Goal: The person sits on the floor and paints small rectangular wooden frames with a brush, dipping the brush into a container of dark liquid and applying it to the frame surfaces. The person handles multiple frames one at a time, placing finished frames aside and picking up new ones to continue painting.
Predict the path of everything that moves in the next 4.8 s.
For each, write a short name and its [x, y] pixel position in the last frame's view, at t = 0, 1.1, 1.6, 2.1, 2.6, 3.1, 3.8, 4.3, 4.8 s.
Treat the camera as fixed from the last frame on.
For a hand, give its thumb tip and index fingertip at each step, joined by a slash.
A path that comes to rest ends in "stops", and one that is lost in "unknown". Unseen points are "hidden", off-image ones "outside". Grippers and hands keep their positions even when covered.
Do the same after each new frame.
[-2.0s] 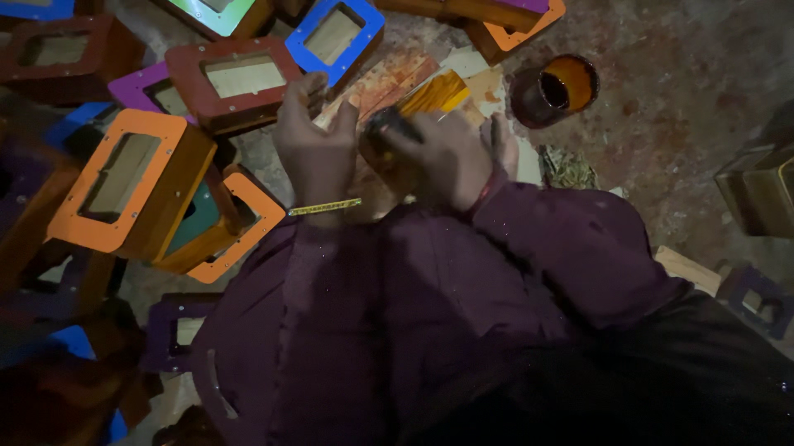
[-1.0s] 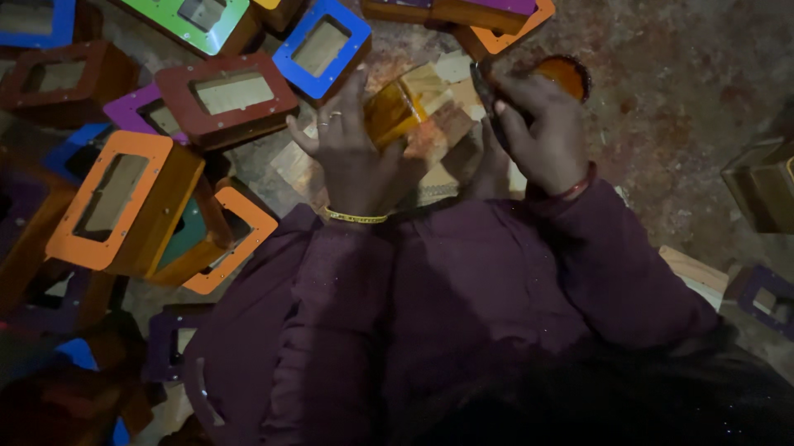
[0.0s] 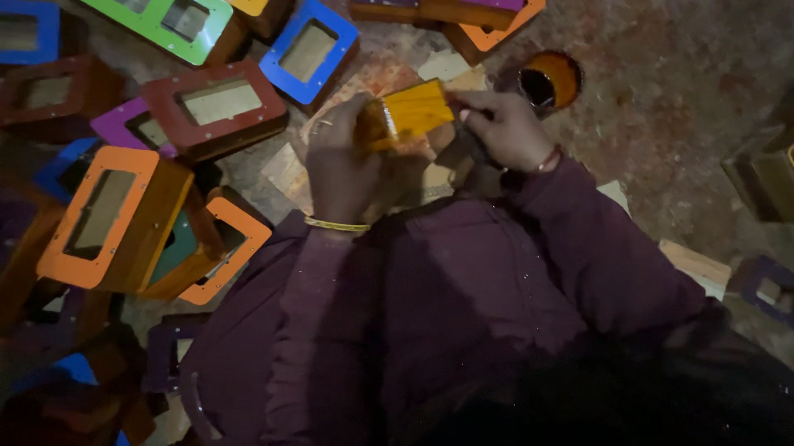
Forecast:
wooden box frame with green face: [403, 115] [343, 100] [251, 131] outside outside hidden hidden hidden hidden
wooden box frame with orange face: [695, 268] [695, 268] [695, 268] [695, 268] [695, 268] [695, 268] [654, 273] [653, 305] [729, 206]
dark stain-soaked applicator pad: [457, 104] [471, 85] [475, 83] [470, 70] [475, 88] [706, 116] [766, 269] outside outside
left hand: [374, 145]/[363, 97] [350, 133]/[295, 80] [227, 189]/[153, 160] outside outside [279, 357]/[262, 363] [623, 271]/[645, 242] [614, 304]/[648, 297] [684, 226]/[699, 216]
right hand: [465, 110]/[454, 88] [484, 99]/[477, 75] [488, 88]/[484, 68] [493, 74]/[475, 55] [484, 80]/[483, 59] [715, 105]/[731, 84] [761, 273]/[776, 264] [793, 283]/outside outside

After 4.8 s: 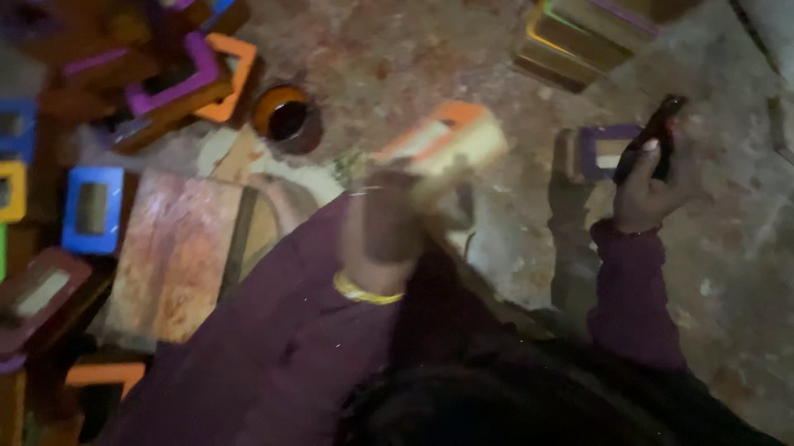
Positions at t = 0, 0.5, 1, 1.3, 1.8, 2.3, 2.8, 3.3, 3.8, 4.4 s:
wooden box frame with orange face: [444, 146] [187, 269] [196, 245] [168, 227] [163, 227] [173, 225] [187, 235] [176, 243] [141, 256] [159, 257]
dark stain-soaked applicator pad: [655, 136] [489, 74] [85, 242] [135, 268] [155, 244] [171, 247] [159, 249] [198, 194] [195, 198] [147, 231]
left hand: [411, 190]/[427, 169] [211, 296]/[159, 282] [193, 275]/[167, 270] [172, 263]/[83, 256] [180, 257]/[54, 270] [183, 261]/[71, 267] [183, 272]/[94, 264] [210, 252]/[105, 238] [174, 258]/[70, 253] [190, 259]/[89, 249]
right hand: [655, 138]/[661, 122] [492, 69]/[493, 46] [124, 240]/[78, 229] [177, 266]/[130, 254] [194, 240]/[163, 234] [210, 251]/[180, 242] [201, 254]/[160, 247] [211, 197]/[197, 188] [213, 203]/[196, 195] [192, 232]/[157, 223]

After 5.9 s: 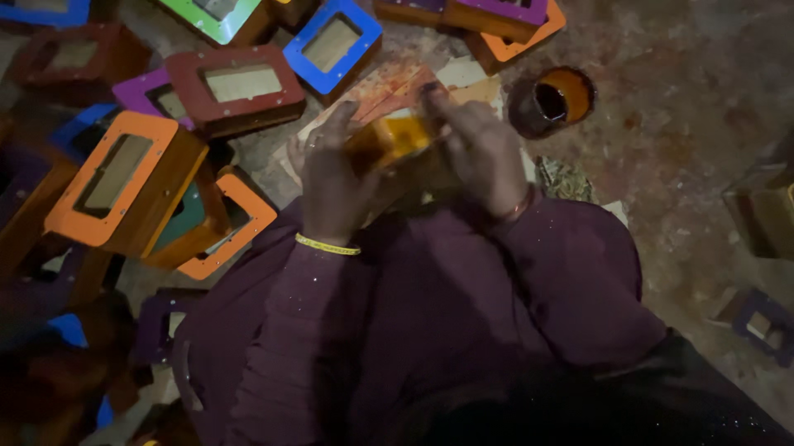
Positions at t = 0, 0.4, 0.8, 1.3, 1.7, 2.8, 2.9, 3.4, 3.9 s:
wooden box frame with orange face: [391, 140] [397, 137] [392, 135] [395, 134] [393, 138] [379, 162] [370, 159] [387, 132] [396, 145]
dark stain-soaked applicator pad: [432, 102] [443, 117] [454, 122] [435, 111] [441, 111] [417, 150] [417, 127] [443, 103] [407, 126]
left hand: [388, 168]/[350, 105] [389, 166]/[355, 108] [373, 166]/[339, 107] [376, 165]/[354, 111] [381, 163]/[356, 108] [382, 189]/[350, 97] [393, 178]/[360, 95] [390, 154]/[356, 99] [391, 163]/[366, 109]
right hand: [450, 133]/[442, 101] [451, 131]/[441, 108] [458, 130]/[449, 102] [441, 123]/[426, 102] [448, 130]/[445, 76] [429, 149]/[415, 135] [428, 141]/[416, 122] [462, 140]/[447, 103] [436, 159]/[417, 119]

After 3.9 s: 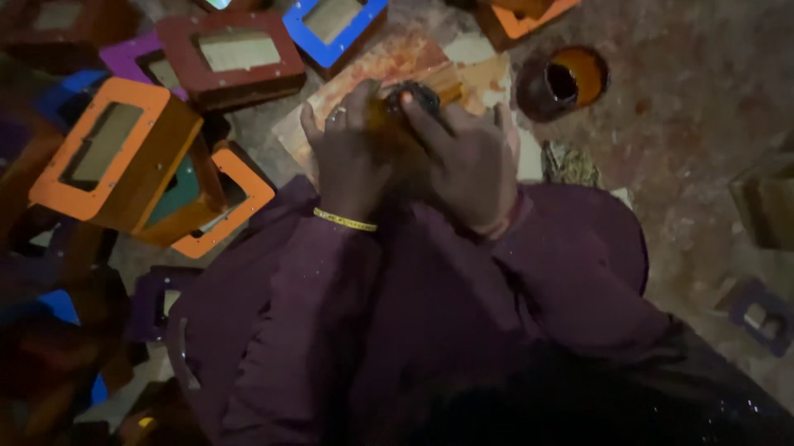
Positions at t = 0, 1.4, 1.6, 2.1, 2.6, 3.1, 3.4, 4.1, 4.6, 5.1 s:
wooden box frame with orange face: [399, 121] [393, 114] [389, 132] [403, 112] [397, 114] [415, 114] [186, 15] outside hidden hidden
wooden box frame with dark purple face: [763, 316] [763, 316] [763, 316] [763, 316] [763, 316] [763, 316] [763, 316] [763, 316] [763, 316] [729, 313]
dark stain-soaked applicator pad: [412, 100] [431, 98] [413, 119] [422, 105] [435, 89] [475, 90] [479, 74] [495, 69] [741, 289] [787, 348]
left hand: [394, 141]/[369, 82] [399, 143]/[359, 65] [402, 142]/[379, 75] [400, 142]/[365, 77] [391, 147]/[369, 90] [414, 165]/[389, 108] [242, 54]/[221, 3] [348, 103]/[326, 50] [305, 136]/[295, 99] [498, 174]/[504, 141]
right hand: [441, 137]/[423, 93] [454, 118]/[436, 78] [439, 147]/[415, 111] [448, 129]/[430, 94] [449, 114]/[438, 82] [484, 90]/[475, 72] [489, 79]/[485, 56] [508, 73]/[506, 41] [762, 286]/[785, 265] outside

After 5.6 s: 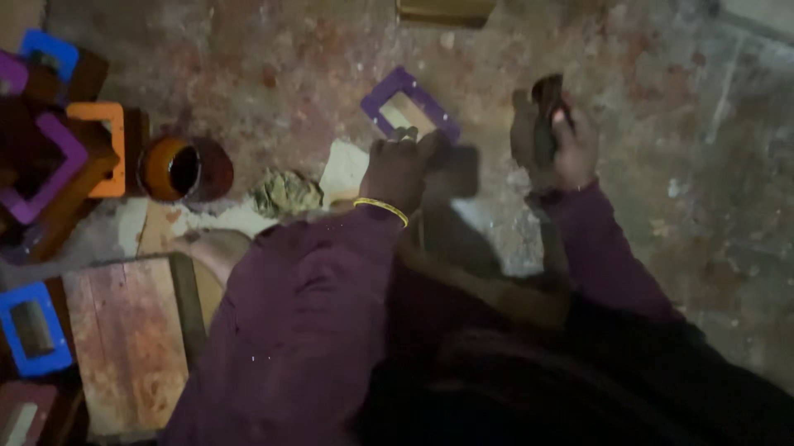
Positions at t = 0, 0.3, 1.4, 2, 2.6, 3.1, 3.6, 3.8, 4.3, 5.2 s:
wooden box frame with dark purple face: [409, 111] [410, 118] [135, 326] [178, 266] [146, 284] [150, 280] [149, 277] [150, 277] [142, 282] [126, 290]
dark stain-soaked applicator pad: [546, 111] [539, 124] [351, 122] [211, 126] [241, 107] [252, 86] [252, 81] [245, 83] [261, 72] [228, 106]
left hand: [414, 170]/[435, 133] [433, 164]/[454, 135] [167, 353]/[123, 366] [201, 308]/[163, 324] [171, 307]/[59, 359] [187, 301]/[68, 347] [193, 301]/[76, 342] [190, 295]/[79, 337] [181, 302]/[78, 339] [167, 314]/[57, 337]
right hand: [557, 112]/[555, 94] [548, 128]/[546, 112] [357, 130]/[348, 94] [216, 127]/[215, 118] [213, 113]/[205, 84] [231, 72]/[217, 71] [224, 63]/[209, 55] [223, 65]/[210, 60] [245, 56]/[242, 50] [221, 100]/[203, 78]

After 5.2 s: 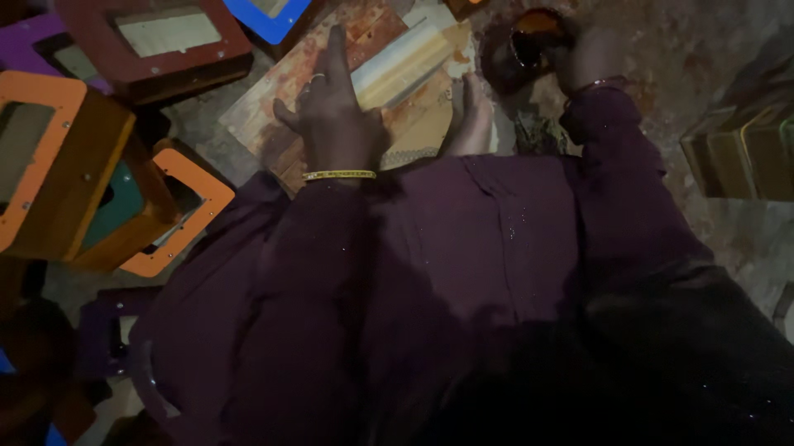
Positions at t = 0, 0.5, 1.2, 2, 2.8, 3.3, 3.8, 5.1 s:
dark stain-soaked applicator pad: [550, 47] [549, 56] [556, 55] [558, 54] [585, 66] [583, 21] [368, 109] [407, 58]
left hand: [375, 113]/[330, 26] [375, 109]/[337, 33] [372, 111]/[343, 37] [380, 103]/[336, 28] [374, 88]/[330, 29] [316, 50]/[268, 8] [285, 29]/[237, 5] [298, 39]/[255, 14]
right hand: [556, 40]/[567, 15] [550, 61]/[578, 32] [547, 64]/[562, 34] [551, 44]/[560, 51] [594, 38]/[585, 25] [598, 28]/[594, 6] [383, 133]/[358, 104] [417, 71]/[410, 44]

